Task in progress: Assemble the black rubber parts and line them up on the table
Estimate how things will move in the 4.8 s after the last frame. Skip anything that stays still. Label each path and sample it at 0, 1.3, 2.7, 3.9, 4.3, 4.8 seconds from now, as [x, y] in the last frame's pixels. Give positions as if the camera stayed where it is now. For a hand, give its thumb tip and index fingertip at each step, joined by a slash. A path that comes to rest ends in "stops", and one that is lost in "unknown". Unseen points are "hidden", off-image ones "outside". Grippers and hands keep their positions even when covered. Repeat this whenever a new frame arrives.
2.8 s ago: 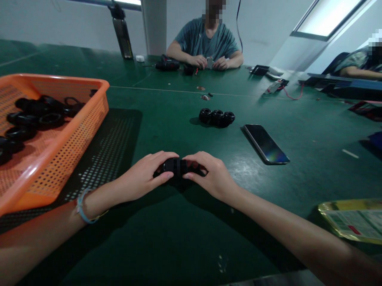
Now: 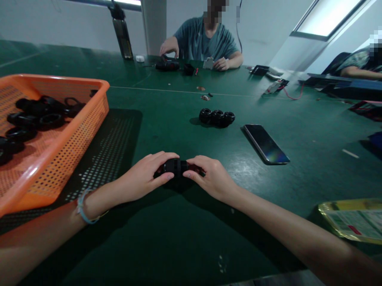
left hand: [173, 172]/[178, 160] [173, 172]/[178, 161] [172, 172]/[178, 160] [174, 174]/[176, 163] [175, 183]/[177, 165] [174, 185]/[175, 168]
right hand: [181, 173]/[181, 171] [185, 175]/[181, 164] [184, 174]/[180, 165] [179, 182]/[176, 163] [178, 180]/[178, 165] [178, 181]/[177, 170]

